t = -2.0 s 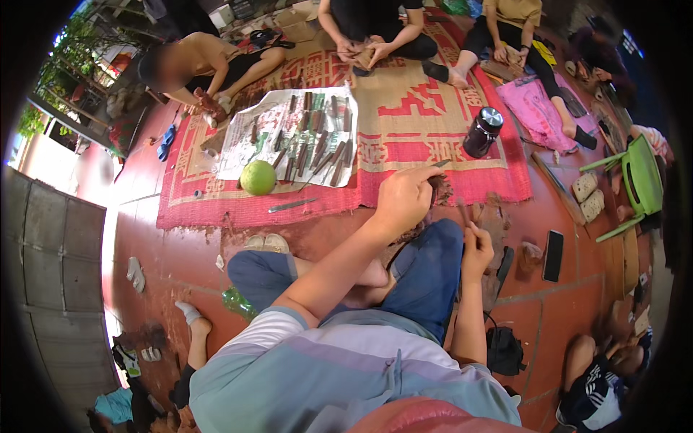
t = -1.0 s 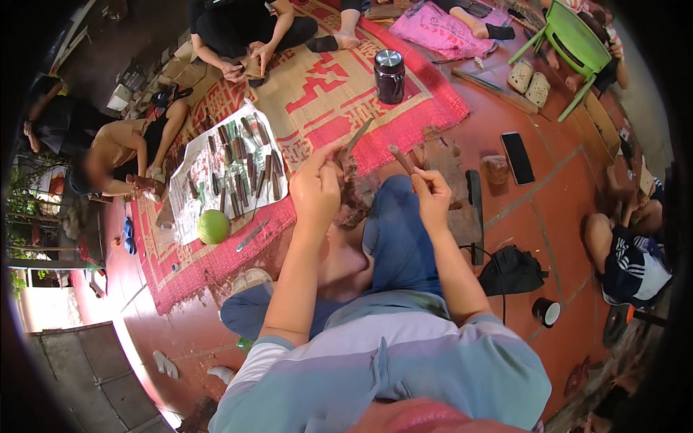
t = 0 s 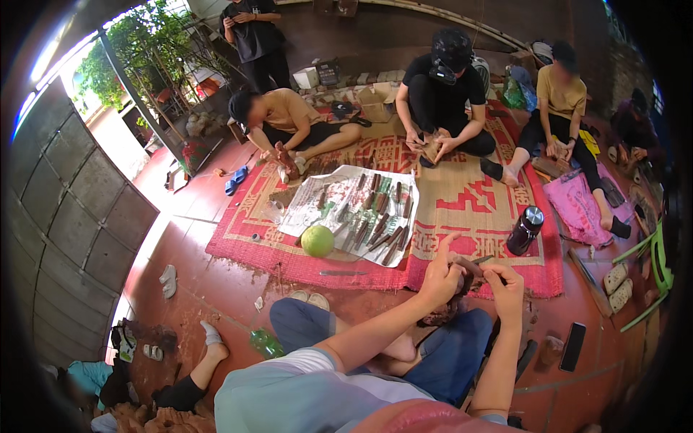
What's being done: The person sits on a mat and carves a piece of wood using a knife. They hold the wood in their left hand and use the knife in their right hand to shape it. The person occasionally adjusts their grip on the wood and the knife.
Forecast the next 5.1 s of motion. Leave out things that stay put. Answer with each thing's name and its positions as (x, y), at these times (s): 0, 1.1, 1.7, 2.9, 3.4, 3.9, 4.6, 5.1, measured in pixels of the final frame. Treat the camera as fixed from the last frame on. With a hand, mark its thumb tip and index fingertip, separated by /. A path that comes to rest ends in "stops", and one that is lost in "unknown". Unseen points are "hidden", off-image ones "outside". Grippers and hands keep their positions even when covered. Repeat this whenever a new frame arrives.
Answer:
short brown stick tool: (474, 270) (495, 281) (502, 271) (496, 281) (481, 283) (478, 268) (473, 266) (494, 276)
left hand: (455, 266)/(456, 234) (455, 268)/(458, 237) (459, 268)/(462, 238) (454, 266)/(461, 239) (462, 274)/(470, 244) (453, 266)/(461, 242) (458, 268)/(466, 242) (457, 268)/(466, 246)
right hand: (486, 273)/(484, 269) (506, 283)/(504, 278) (517, 277)/(514, 271) (506, 283)/(503, 280) (496, 289)/(493, 282) (494, 276)/(491, 270) (490, 269)/(486, 266) (507, 277)/(503, 276)

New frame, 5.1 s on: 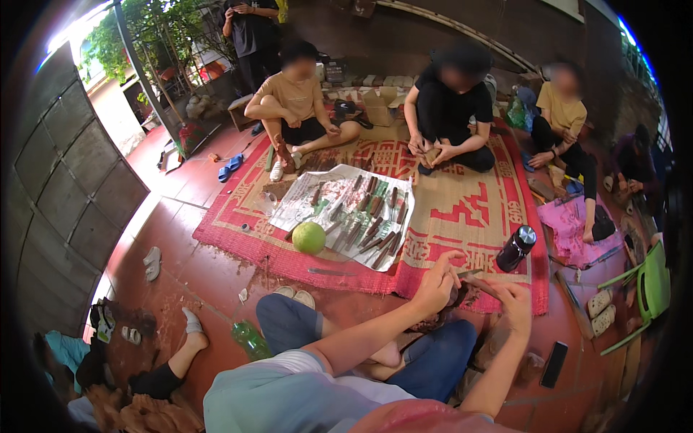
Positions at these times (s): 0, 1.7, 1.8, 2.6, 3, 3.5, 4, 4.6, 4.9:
short brown stick tool: (483, 286) (474, 277) (473, 279) (477, 285) (476, 285) (488, 301) (459, 321) hidden hidden
left hand: (448, 276)/(459, 254) (448, 273)/(458, 251) (446, 273)/(456, 251) (443, 273)/(448, 243) (437, 271)/(443, 241) (441, 268)/(450, 246) (428, 296)/(437, 278) (260, 316)/(247, 310) (278, 329)/(256, 316)
right hand: (496, 288)/(491, 287) (496, 282)/(490, 282) (494, 285)/(489, 283) (496, 289)/(493, 287) (495, 288)/(492, 286) (501, 307)/(496, 306) (466, 329)/(463, 324) (453, 291)/(452, 288) (447, 291)/(447, 280)

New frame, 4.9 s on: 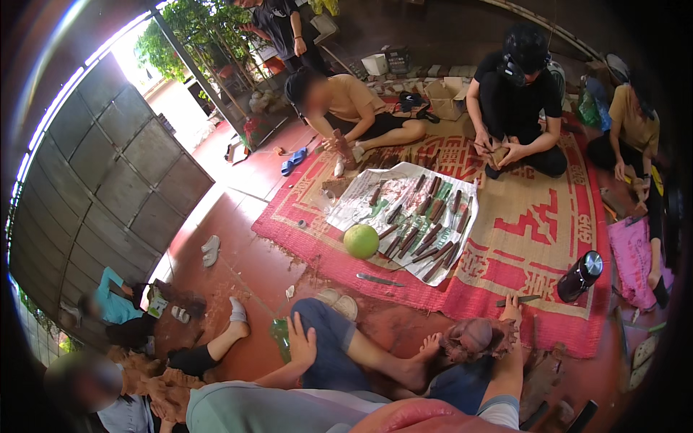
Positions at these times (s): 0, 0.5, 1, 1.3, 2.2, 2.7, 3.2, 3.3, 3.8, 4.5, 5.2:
carved wooden statue: (473, 340) (473, 340) (473, 340) (473, 340) (473, 340) (477, 337) (507, 350) (504, 341) (466, 351) (497, 339) (496, 338)
long flat metal carving knife: (520, 300) (514, 334) (506, 367) (486, 384) outside (528, 416) (545, 393) (551, 384) (534, 396) (533, 383) (528, 378)
left hand: (315, 330)/(296, 314) (323, 328)/(318, 309) (304, 304)/(311, 286) (356, 335)/(368, 322) (437, 414)/(435, 416) (486, 353)/(512, 310) (502, 355)/(517, 324) (510, 353)/(521, 321) (486, 377)/(490, 333) (497, 352)/(510, 303) (497, 351)/(509, 303)
right hand: (504, 312)/(507, 299) (513, 299)/(513, 294) (499, 367)/(519, 360) (485, 384)/(500, 377) (466, 408)/(457, 398) (520, 358)/(525, 355) (538, 352)/(539, 350) (545, 347)/(546, 346) (519, 357)/(523, 353) (526, 347)/(528, 345) (524, 340)/(528, 340)

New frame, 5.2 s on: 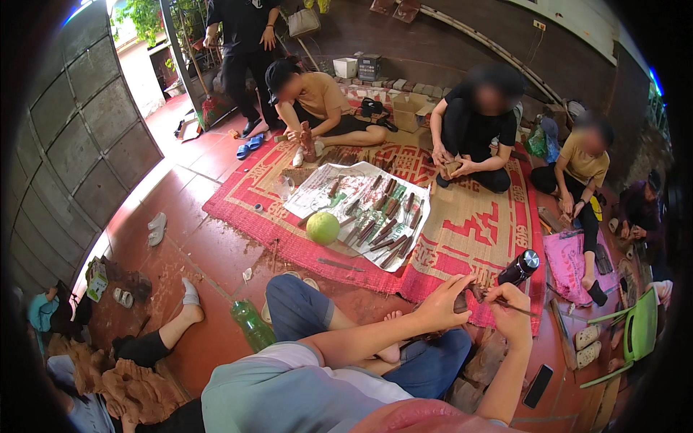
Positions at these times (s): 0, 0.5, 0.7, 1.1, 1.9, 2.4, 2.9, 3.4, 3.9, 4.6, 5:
long flat metal carving knife: (511, 306) (526, 298) (519, 299) (526, 299) (522, 320) (522, 285) (519, 287) (518, 281) (515, 284) (509, 265) (513, 252)
right hand: (490, 298)/(494, 297) (494, 295)/(499, 294) (492, 296)/(495, 293) (488, 295)/(493, 293) (490, 298)/(492, 297) (489, 288)/(492, 285) (490, 288)/(491, 286) (492, 287)/(493, 283) (494, 288)/(495, 285) (488, 279)/(491, 276) (488, 276)/(491, 270)

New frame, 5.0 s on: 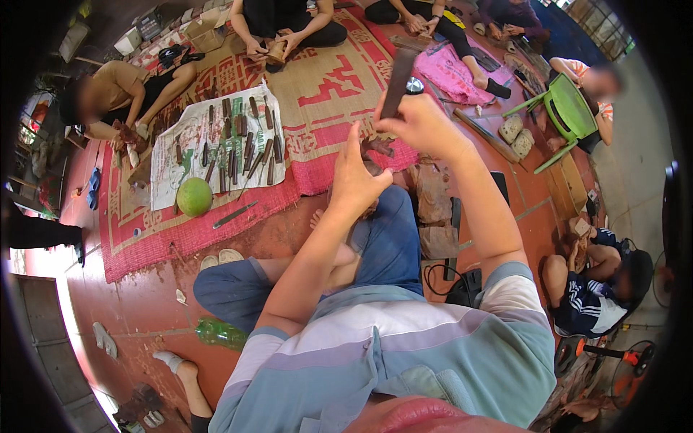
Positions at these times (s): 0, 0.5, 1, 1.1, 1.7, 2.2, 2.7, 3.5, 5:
carved wooden statue: (367, 168) (368, 168) (368, 166) (367, 166) (357, 187) stops
long flat metal carving knife: (396, 87) (427, 93) (443, 105) (441, 104) (467, 133) (419, 219) (421, 217) (422, 219) (424, 221)
left hand: (390, 171)/(355, 122) (389, 170)/(353, 122) (386, 171)/(353, 123) (386, 171)/(353, 123) (349, 187)/(319, 155) (209, 311)/(203, 307) (239, 288)/(237, 285) outside outside
right hand: (383, 126)/(383, 118) (393, 126)/(391, 120) (401, 124)/(402, 122) (398, 130)/(399, 127) (429, 127)/(429, 124) (398, 213)/(399, 212) (396, 215)/(398, 212) (399, 217)/(400, 216) (401, 220)/(401, 219)

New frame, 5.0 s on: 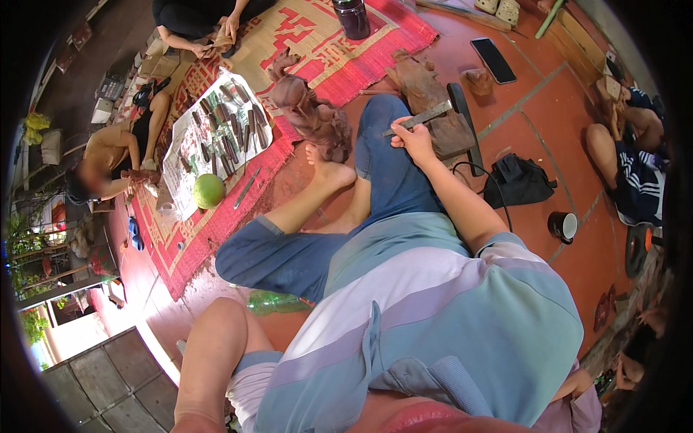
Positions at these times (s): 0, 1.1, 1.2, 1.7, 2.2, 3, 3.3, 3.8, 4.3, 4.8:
long flat metal carving knife: (419, 118) (388, 106) (395, 104) (376, 100) (376, 93) (367, 83) (370, 76) (366, 69) (369, 74) (369, 83)
left hand: outside (169, 333)/(182, 327) (170, 155)/(174, 134) (277, 95)/(267, 89) (277, 96)/(271, 89) stops
right hand: (393, 125)/(394, 124) (360, 111)/(359, 106) (351, 108)/(353, 105) (334, 114)/(337, 111) (336, 108)/(338, 105) (333, 104)/(336, 99) stops

